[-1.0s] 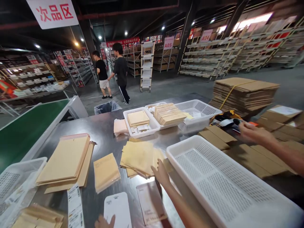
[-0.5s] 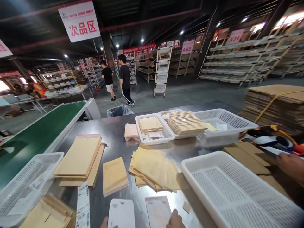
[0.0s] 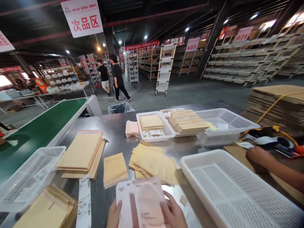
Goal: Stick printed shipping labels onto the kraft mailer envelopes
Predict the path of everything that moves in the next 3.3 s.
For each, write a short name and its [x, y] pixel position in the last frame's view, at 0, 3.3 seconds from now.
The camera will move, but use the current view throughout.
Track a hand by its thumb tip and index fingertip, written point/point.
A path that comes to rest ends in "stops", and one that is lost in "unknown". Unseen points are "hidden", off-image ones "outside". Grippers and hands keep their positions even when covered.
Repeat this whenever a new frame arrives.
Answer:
white flat product pack: [125, 204] outside
left hand: [122, 197]/[123, 197] [133, 212]/[138, 213]
right hand: [161, 200]/[158, 195] [155, 221]/[155, 209]

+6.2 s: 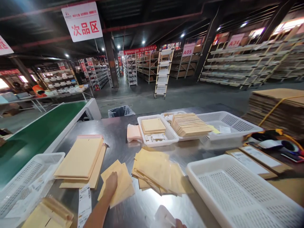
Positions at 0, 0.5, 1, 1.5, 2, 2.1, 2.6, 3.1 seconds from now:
pale pink flat product pack: hidden [163, 225] outside outside outside outside outside outside
yellow padded envelope: [115, 182] [121, 197] outside outside [114, 205] [118, 211] outside [129, 218]
left hand: [115, 176]/[116, 176] [131, 219]/[130, 220] [143, 220]/[144, 222] outside [125, 209]/[120, 216] [133, 218]/[131, 221] outside outside

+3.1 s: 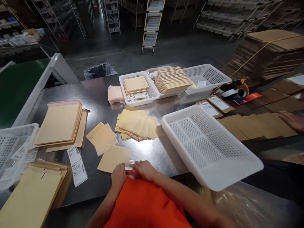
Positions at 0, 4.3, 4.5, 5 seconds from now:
yellow padded envelope: [114, 159] [135, 162] stops
left hand: [123, 168]/[124, 167] [134, 151]/[137, 154] [131, 158]/[134, 159] [120, 163]/[125, 166]

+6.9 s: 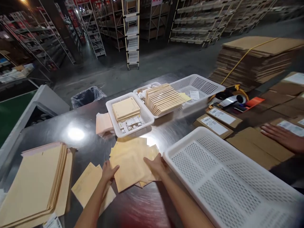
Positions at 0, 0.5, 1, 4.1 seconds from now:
yellow padded envelope: hidden [131, 166] [132, 172] [158, 200]
pile of yellow padded envelopes: [138, 155] [131, 161] [131, 167] [158, 202]

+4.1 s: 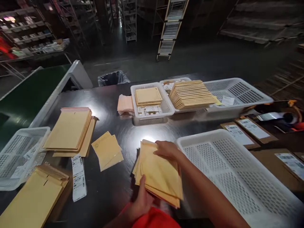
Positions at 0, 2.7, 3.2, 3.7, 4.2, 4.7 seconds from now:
yellow padded envelope: [161, 171] [133, 163] stops
pile of yellow padded envelopes: [159, 174] [128, 184] stops
stack of kraft mailers: [36, 198] [69, 192] [62, 201] stops
strip of shipping labels: [78, 178] [75, 183] [53, 224] outside hidden outside
left hand: [142, 174]/[153, 174] [64, 187]/[64, 185] [67, 191]/[78, 191] outside outside outside
right hand: [155, 153]/[155, 147] [80, 181]/[84, 178] outside/[69, 212] outside outside outside

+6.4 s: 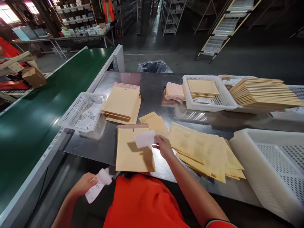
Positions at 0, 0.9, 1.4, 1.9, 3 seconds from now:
kraft mailer envelope: [135, 149] [135, 149] [160, 123] [162, 128] [164, 131]
strip of shipping labels: [98, 184] [119, 176] [104, 165] [114, 161] [129, 171]
single shipping label: hidden [135, 151] [148, 142] [163, 133] [165, 135]
left hand: [104, 180]/[100, 188] [123, 171]/[125, 170] [104, 163]/[103, 163] [113, 158]/[103, 146] [115, 167]/[114, 173]

